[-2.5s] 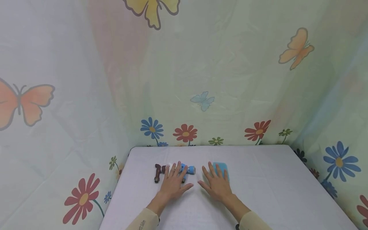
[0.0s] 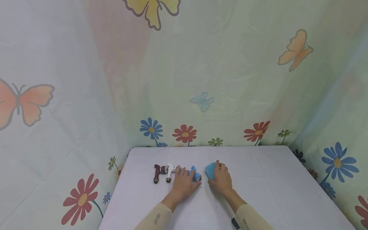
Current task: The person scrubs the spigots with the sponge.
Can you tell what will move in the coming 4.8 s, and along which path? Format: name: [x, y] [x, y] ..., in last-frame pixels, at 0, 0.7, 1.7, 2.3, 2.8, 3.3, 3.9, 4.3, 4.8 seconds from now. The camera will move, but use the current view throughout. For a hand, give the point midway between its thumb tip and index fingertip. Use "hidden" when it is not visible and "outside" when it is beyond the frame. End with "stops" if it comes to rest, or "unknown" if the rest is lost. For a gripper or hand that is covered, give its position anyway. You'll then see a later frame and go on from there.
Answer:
blue sponge: [212, 171] [209, 169] [204, 167] [199, 164] [193, 167] [191, 167] [192, 167] [194, 165] [204, 164]
blue spigot: [195, 174] [197, 176] [194, 175] [194, 177] [194, 182] [194, 183] [193, 183] [193, 180] [193, 175]
left hand: [206, 176] [206, 177] [202, 172] [199, 169] [198, 167] unknown
right hand: [222, 170] [220, 168] [211, 162] [208, 161] [200, 165] [198, 168] [198, 167] [200, 164] [208, 162]

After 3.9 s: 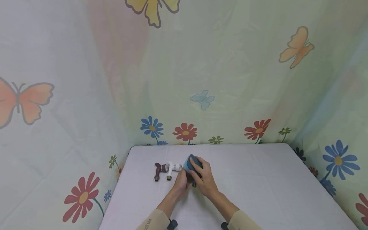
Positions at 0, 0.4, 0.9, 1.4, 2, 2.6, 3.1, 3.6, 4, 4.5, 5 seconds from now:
blue sponge: [193, 165] [195, 164] [204, 162] [196, 169] [197, 168] [204, 164] [195, 169] [195, 168] [199, 166] [205, 166] [196, 168]
blue spigot: [194, 181] [193, 178] [194, 173] [191, 178] [192, 177] [191, 171] [192, 178] [192, 173] [192, 170] [193, 169] [190, 160]
right hand: [198, 165] [200, 162] [209, 161] [202, 168] [202, 169] [208, 163] [202, 169] [201, 168] [204, 164] [212, 162] [204, 167]

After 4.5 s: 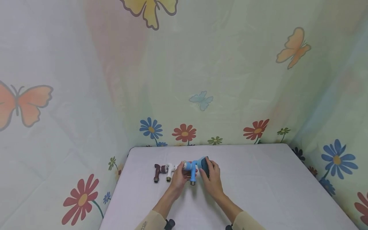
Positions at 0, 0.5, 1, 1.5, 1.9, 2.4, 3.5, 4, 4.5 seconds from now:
blue sponge: [204, 167] [196, 169] [198, 168] [205, 165] [193, 170] [195, 167] [204, 158] [199, 163] [195, 164]
blue spigot: [193, 170] [189, 161] [192, 172] [187, 168] [183, 163] [183, 168] [189, 167] [187, 165] [184, 165]
right hand: [211, 163] [203, 168] [204, 165] [210, 161] [199, 171] [200, 170] [209, 159] [204, 164] [200, 165]

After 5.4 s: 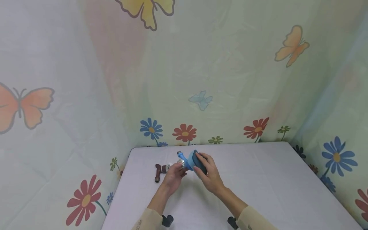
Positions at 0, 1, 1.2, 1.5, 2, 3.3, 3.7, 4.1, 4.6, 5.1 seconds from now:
blue sponge: [198, 162] [197, 166] [198, 164] [194, 162] [191, 164] [189, 167] [191, 166] [195, 168] [195, 168] [200, 170]
blue spigot: [185, 162] [183, 164] [181, 162] [179, 161] [180, 167] [180, 166] [182, 163] [183, 163] [180, 165] [180, 186]
left hand: [192, 161] [187, 159] [184, 158] [183, 158] [190, 161] [187, 158] [187, 159] [187, 158] [187, 161] [189, 173]
right hand: [202, 161] [202, 163] [204, 161] [201, 160] [196, 164] [197, 167] [196, 166] [199, 167] [200, 169] [205, 169]

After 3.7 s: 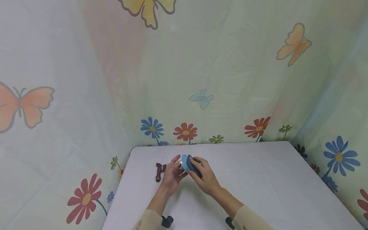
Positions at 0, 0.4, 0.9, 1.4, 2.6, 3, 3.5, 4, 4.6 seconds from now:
blue sponge: [191, 165] [195, 167] [196, 167] [200, 169] [199, 169] [199, 169] [198, 170] [199, 169] [200, 164]
blue spigot: [182, 162] [184, 162] [181, 164] [180, 185] [177, 198] stops
white spigot: [174, 167] [174, 167] [174, 167] [174, 167] [174, 167] [174, 167] [179, 168] [182, 167] [187, 164]
left hand: [187, 158] [187, 157] [188, 160] [190, 172] [189, 174] [189, 169] [190, 169] [192, 166] [194, 158]
right hand: [197, 165] [200, 167] [201, 168] [206, 169] [204, 170] [204, 170] [204, 171] [204, 170] [206, 163]

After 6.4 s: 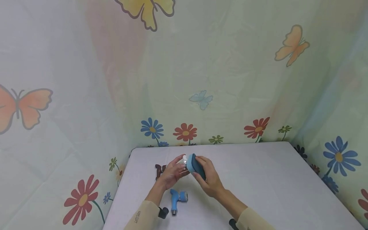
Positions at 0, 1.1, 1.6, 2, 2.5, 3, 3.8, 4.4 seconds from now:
blue sponge: [195, 165] [200, 164] [194, 167] [195, 166] [197, 168] [193, 167] [191, 167] [188, 166]
left hand: [193, 159] [195, 165] [189, 160] [192, 164] [191, 164] [186, 159] [188, 158] [186, 154]
right hand: [203, 165] [206, 162] [199, 167] [199, 166] [204, 167] [200, 167] [198, 168] [195, 168]

